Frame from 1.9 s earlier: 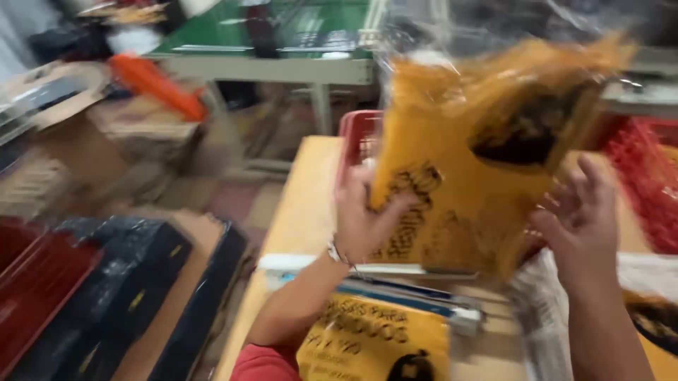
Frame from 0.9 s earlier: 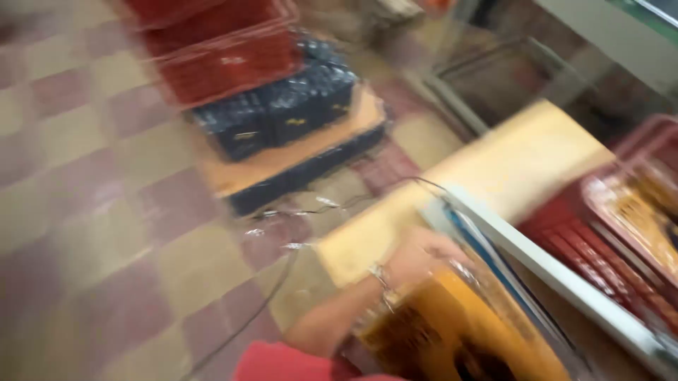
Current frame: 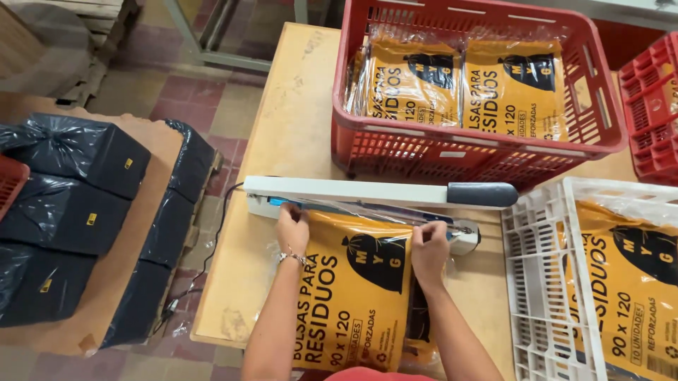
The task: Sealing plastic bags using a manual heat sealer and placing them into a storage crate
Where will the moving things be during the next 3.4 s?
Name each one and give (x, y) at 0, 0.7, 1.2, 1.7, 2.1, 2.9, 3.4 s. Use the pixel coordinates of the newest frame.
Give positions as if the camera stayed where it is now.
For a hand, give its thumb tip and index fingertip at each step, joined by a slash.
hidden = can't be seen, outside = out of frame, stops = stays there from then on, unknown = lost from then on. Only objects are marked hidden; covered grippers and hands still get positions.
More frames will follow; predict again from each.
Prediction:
white manual heat sealer: (371, 206) (363, 206) (358, 212) (357, 212) (358, 212) (362, 216) (371, 199)
left hand: (304, 211)/(299, 211) (307, 207)/(301, 210) (303, 212)/(295, 217) (321, 253)/(309, 256) (319, 255)/(309, 257) (326, 248)/(309, 250) (317, 265)/(305, 254)
right hand: (417, 228)/(424, 229) (368, 183)/(375, 181) (366, 196)/(377, 196) (368, 198)/(380, 199) (369, 198)/(380, 200) (367, 198)/(380, 200) (399, 227)/(409, 215)

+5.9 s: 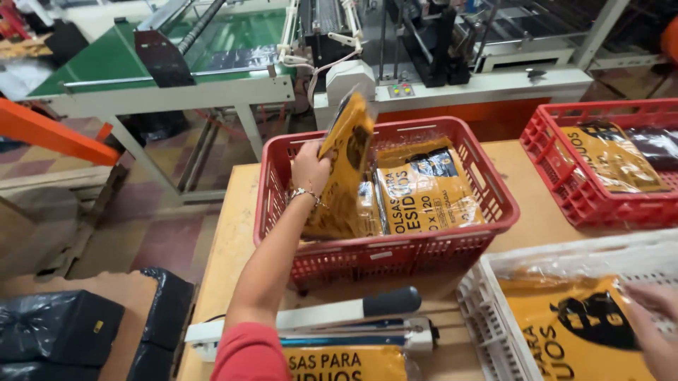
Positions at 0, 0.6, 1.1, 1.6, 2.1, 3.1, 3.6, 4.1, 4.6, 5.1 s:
yellow pack of trash bags: (577, 337) (602, 380) stops
yellow pack of trash bags: (341, 169) outside outside outside outside outside outside outside outside outside
left hand: (324, 158)/(326, 151) outside/(240, 379) outside (254, 349)/(256, 348) (258, 346)/(256, 338) (262, 357)/(263, 351) (252, 365)/(255, 362) (243, 360)/(239, 355) (259, 353)/(253, 353) (256, 349)/(253, 337)
right hand: (612, 297)/(610, 279) (368, 358)/(377, 331) (365, 371)/(358, 375) (356, 347)/(353, 343) (347, 341)/(352, 333) (354, 332)/(350, 329) (354, 335)/(350, 332) (355, 334)/(355, 325) (361, 335)/(360, 339) (330, 340)/(327, 337)

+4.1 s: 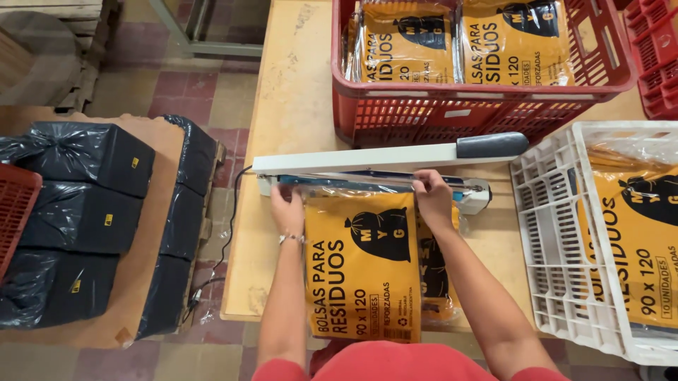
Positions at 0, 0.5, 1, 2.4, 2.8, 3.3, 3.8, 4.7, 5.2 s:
yellow pack of trash bags: (362, 265) (364, 261) (366, 259) (361, 269) (360, 269) (358, 261) (372, 248) (675, 236) (594, 251)
white manual heat sealer: (381, 170) (381, 170) (381, 170) (370, 185) (369, 185) (372, 183) (377, 175) stops
left hand: (301, 195)/(297, 190) (315, 191)/(310, 191) (314, 187)/(310, 176) (334, 221)/(326, 222) (331, 222)/(325, 219) (331, 224)/(321, 223) (344, 237)/(341, 234) (455, 64)/(445, 67) (471, 44)/(450, 54)
right hand: (415, 183)/(415, 176) (420, 186)/(420, 188) (403, 179)/(401, 176) (372, 166)/(389, 163) (372, 166)/(391, 166) (382, 166)/(388, 159) (437, 263)/(440, 245) outside (665, 227)/outside

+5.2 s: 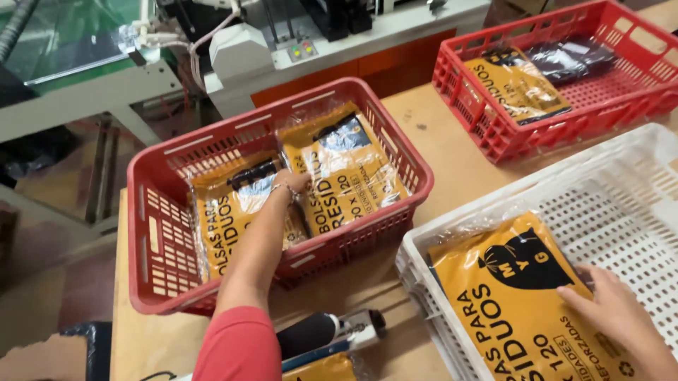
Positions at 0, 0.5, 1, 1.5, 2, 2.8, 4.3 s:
yellow pack of trash bags: (530, 312) (529, 322) (542, 327) stops
yellow pack of trash bags: (344, 169) (332, 153) (226, 334) outside outside outside outside
white manual heat sealer: (297, 344) (297, 344) (297, 344) (297, 344) (297, 344) (297, 344) (259, 365)
left hand: (311, 174)/(299, 187) (311, 138)/(311, 136) outside outside outside outside outside
right hand: (557, 293)/(576, 271) (558, 270)/(559, 251) (350, 325)/(359, 258) outside (296, 373)/(301, 372) (315, 351)/(322, 350) (241, 361)/(263, 341)

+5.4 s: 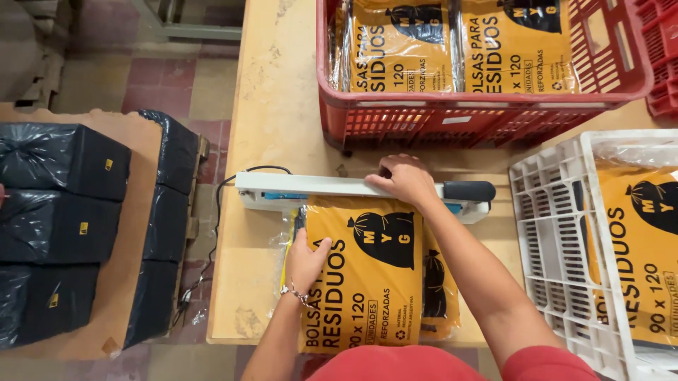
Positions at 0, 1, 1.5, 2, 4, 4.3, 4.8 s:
yellow pack of trash bags: (362, 275) (408, 277) outside outside outside stops
yellow pack of trash bags: (400, 48) (400, 48) (400, 48) (406, 56) (372, 280) (360, 302) (363, 290)
left hand: (334, 240)/(316, 234) (331, 259)/(329, 249) (462, 143)/(464, 155) (443, 63)/(433, 76) (329, 246)/(327, 232) (314, 237)/(311, 226) (303, 205)/(302, 205)
right hand: (367, 178)/(383, 178) (464, 304)/(460, 286) outside outside (424, 283)/(430, 262) (410, 239)/(410, 233) (419, 219)/(420, 217)

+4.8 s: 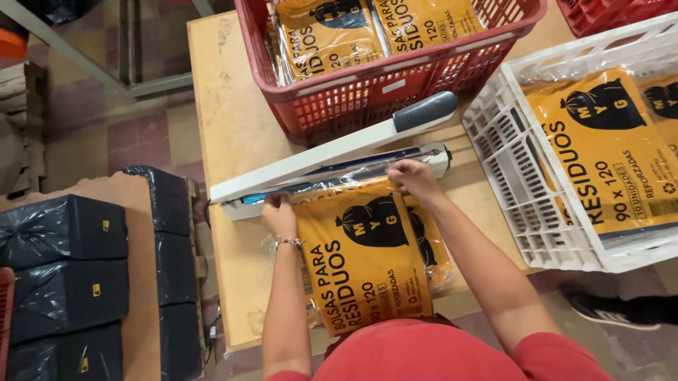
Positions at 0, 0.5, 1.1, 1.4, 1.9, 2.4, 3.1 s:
yellow pack of trash bags: (362, 257) (359, 256) (353, 253) (355, 254) (349, 258) stops
white manual heat sealer: (334, 161) (334, 161) (334, 161) (336, 163) (334, 179) stops
left hand: (287, 194)/(287, 195) (290, 223)/(284, 221) (277, 206)/(277, 190) (275, 202)/(269, 194) (281, 211)/(270, 212) (306, 231)/(297, 232) (308, 232)/(298, 232)
right hand: (388, 173)/(389, 171) (394, 178)/(396, 175) (389, 166)/(385, 163) (327, 137)/(338, 136) (333, 162)/(350, 158) stops

